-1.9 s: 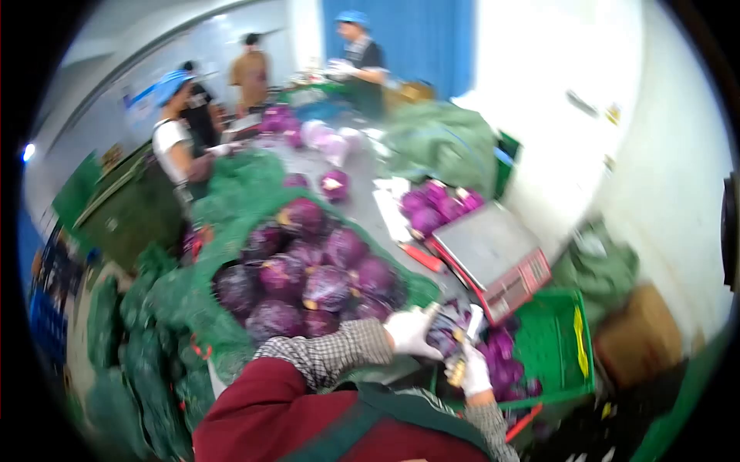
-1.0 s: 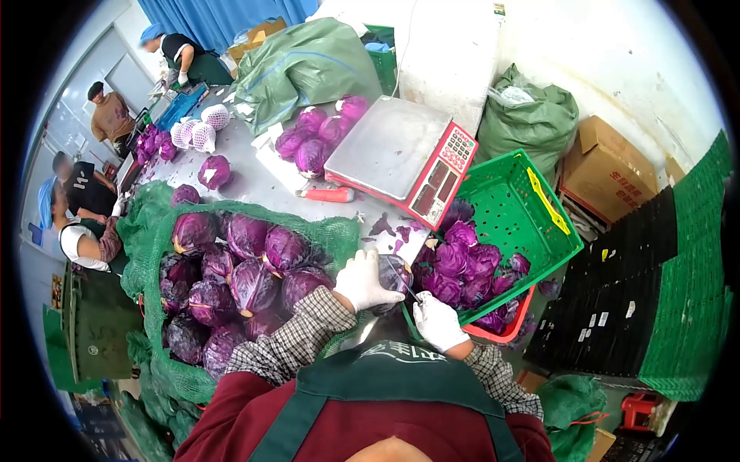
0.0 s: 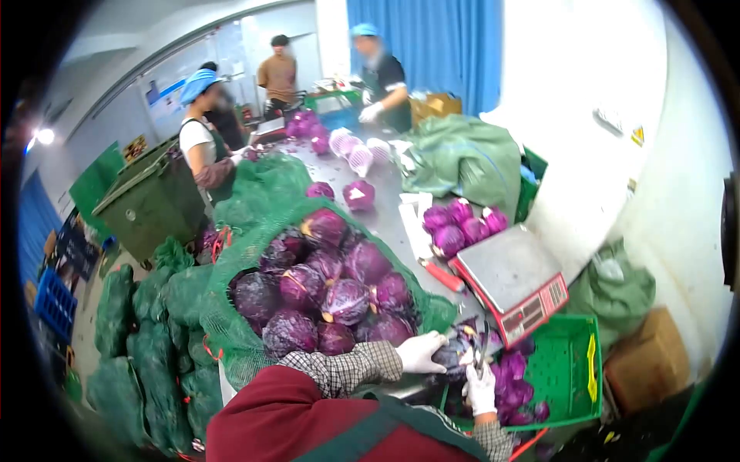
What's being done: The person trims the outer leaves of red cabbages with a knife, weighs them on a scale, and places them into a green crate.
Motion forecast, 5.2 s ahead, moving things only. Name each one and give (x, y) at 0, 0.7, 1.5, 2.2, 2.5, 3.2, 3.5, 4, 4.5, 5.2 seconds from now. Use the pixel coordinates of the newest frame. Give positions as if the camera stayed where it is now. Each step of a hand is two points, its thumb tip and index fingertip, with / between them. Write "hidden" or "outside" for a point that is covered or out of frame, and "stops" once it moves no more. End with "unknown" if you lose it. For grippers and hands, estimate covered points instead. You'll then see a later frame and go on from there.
red cabbage: (451, 355) (457, 357) (450, 361) (435, 361) (451, 365) (455, 356) (441, 371) (447, 358) (458, 361) (460, 373)
trimming knife: (482, 352) (477, 348) (471, 353) (480, 364) (464, 365) (483, 346) (498, 372) (537, 386) (484, 366) (474, 374)
left hand: (442, 366)/(445, 344) (450, 380)/(453, 334) (453, 385)/(439, 338) (440, 377)/(424, 340) (448, 392)/(449, 342) (454, 382)/(457, 344) (432, 389)/(440, 353) (431, 368)/(449, 338) (456, 375)/(452, 334) (453, 394)/(464, 353)
right hand: (468, 367)/(474, 356) (464, 368)/(469, 357) (463, 368)/(471, 354) (476, 368)/(471, 367) (451, 367)/(457, 358) (472, 360)/(477, 359) (485, 386)/(486, 385) (521, 397)/(535, 392) (463, 383)/(474, 372) (463, 388)/(474, 375)

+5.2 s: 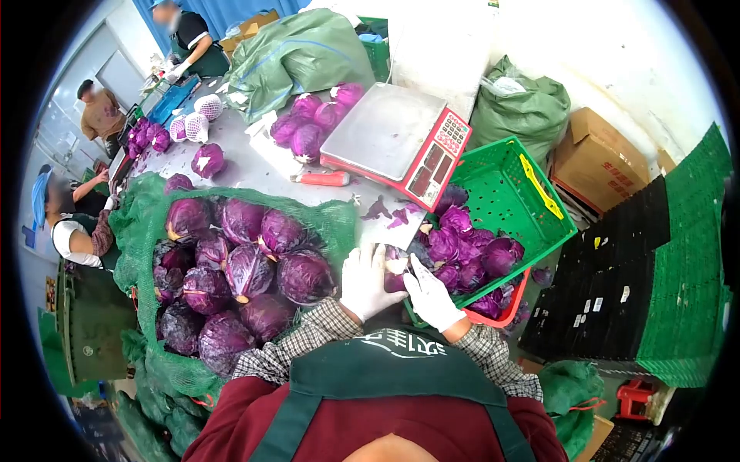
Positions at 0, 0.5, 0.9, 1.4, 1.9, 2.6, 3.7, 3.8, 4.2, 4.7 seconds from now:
red cabbage: (391, 269) (394, 269) (364, 274) (376, 259) (365, 252) (369, 270) (379, 262) (378, 259) (387, 254) (375, 273)
trimming knife: (409, 259) (414, 242) (408, 240) (403, 264) (466, 253) (398, 273) (395, 253) (394, 253) (388, 245) (446, 229)
left hand: (400, 293)/(380, 246) (402, 288)/(380, 245) (376, 295)/(342, 248) (390, 286)/(356, 227) (371, 240)/(347, 232) (373, 290)/(349, 249) (387, 289)/(359, 231) (394, 282)/(361, 230) (397, 268)/(379, 235) (381, 300)/(357, 252)
right hand: (407, 280)/(411, 260) (415, 257)/(415, 251) (409, 260)/(403, 265) (397, 275)/(396, 251) (451, 272)/(457, 264) (390, 275)/(395, 257) (395, 272)/(397, 247) (393, 272)/(399, 244) (398, 272)/(405, 247) (447, 244)/(437, 250)

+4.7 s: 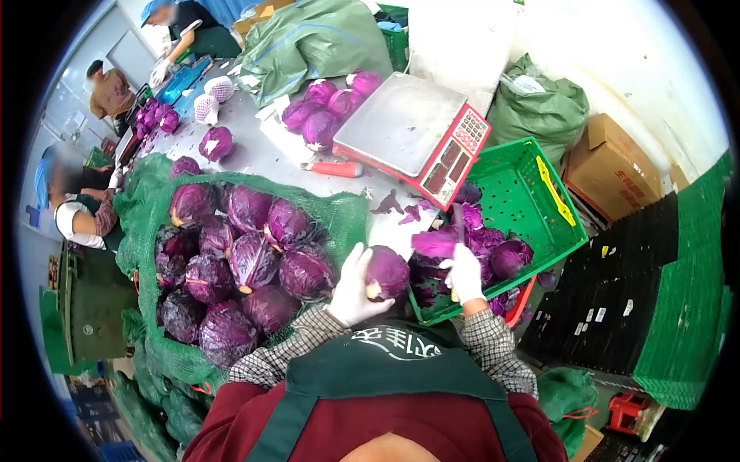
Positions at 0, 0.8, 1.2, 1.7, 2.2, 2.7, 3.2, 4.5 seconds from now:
red cabbage: (384, 273) (379, 255) (384, 253) (384, 237) (385, 229) (368, 199) (378, 199) (398, 99)
trimming knife: (459, 231) (404, 245) (478, 230) (446, 228) (470, 226) (485, 191) (434, 176) (476, 216)
left hand: (388, 301)/(367, 250) (384, 278)/(359, 231) (356, 254)/(376, 227) (379, 262)/(358, 207) (340, 204)/(383, 200) (361, 199)/(397, 199) (395, 193)/(413, 198) (384, 92)/(368, 87)
right hand: (459, 246)/(448, 251) (409, 265)/(409, 254) (460, 256)/(471, 241) (436, 235)/(442, 224) (458, 233)/(459, 211) (463, 226)/(462, 216) (426, 204)/(423, 177) (457, 232)/(470, 212)

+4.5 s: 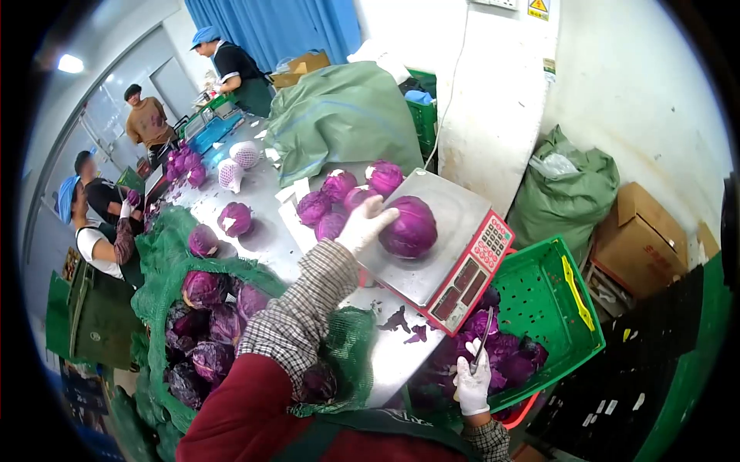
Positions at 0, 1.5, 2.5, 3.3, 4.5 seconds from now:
red cabbage: (407, 226) (283, 203) (220, 245) stops
red cabbage: (318, 381) (318, 381) (318, 381) (303, 379) (377, 386)
trimming knife: (481, 346) (404, 356) (402, 340) (342, 385) (400, 401)
left hand: (394, 212)/(381, 197) (296, 207)/(275, 191) (235, 262)/(221, 235) (303, 378)/(279, 358) (383, 412)/(352, 364)
right hand: (458, 363)/(476, 341) (394, 361)/(394, 355) (394, 367)/(389, 355) (335, 391)/(335, 382) (405, 424)/(409, 413)

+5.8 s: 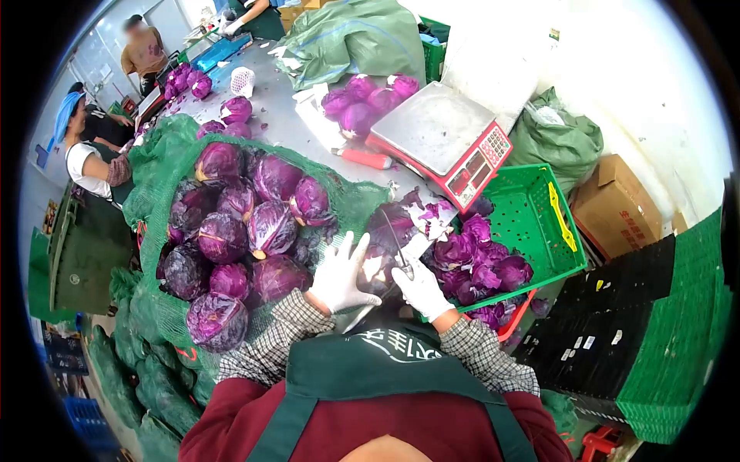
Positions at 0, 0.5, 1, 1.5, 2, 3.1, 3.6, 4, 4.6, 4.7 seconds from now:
red cabbage: (372, 267) (381, 267) (346, 270) (374, 264) (385, 244) (385, 245) (347, 256) (390, 248) stops
trimming knife: (399, 248) (394, 262) (391, 251) (460, 237) (417, 244) (423, 226) (445, 245) (463, 236) (451, 244) (495, 240)
left hand: (375, 299)/(361, 233) (388, 297)/(363, 236) (350, 263)/(334, 246) (376, 249)/(366, 239) (392, 260)/(372, 211) (395, 268)/(367, 222) (339, 253)/(332, 242) (396, 273)/(375, 224) (390, 276)/(378, 219) (387, 277)/(376, 216)
right hand: (394, 272)/(400, 252) (393, 279)/(404, 255) (386, 267)/(391, 252) (443, 255)/(456, 236) (405, 266)/(414, 245) (423, 236)/(417, 241) (442, 250)/(437, 260) (454, 259)/(468, 237) (454, 251)/(453, 254) (478, 254)/(478, 254)

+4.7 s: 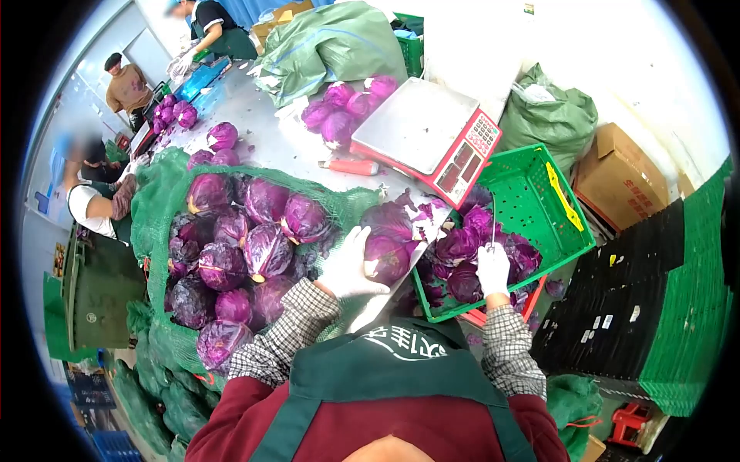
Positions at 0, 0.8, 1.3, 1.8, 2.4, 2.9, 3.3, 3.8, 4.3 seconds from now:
red cabbage: (385, 259) (404, 249) (370, 264) (380, 258) (388, 249) (391, 252) (387, 257) (371, 260) (370, 276)
trimming knife: (494, 233) (420, 243) (513, 259) (399, 254) (398, 251) (414, 241) (441, 230) (401, 247) (411, 258)
left hand: (383, 287)/(364, 226) (415, 269)/(387, 225) (375, 294)/(345, 245) (386, 284)/(364, 233) (398, 276)/(382, 226) (392, 276)/(380, 226) (387, 283)/(376, 229) (372, 291)/(355, 236) (365, 307)/(354, 253)
right hand: (477, 250)/(478, 249) (419, 264)/(416, 250) (503, 265)/(501, 267) (403, 271)/(408, 245) (408, 266)/(409, 235) (414, 253)/(407, 236) (437, 253)/(442, 237) (399, 269)/(400, 259) (401, 274)/(405, 255)

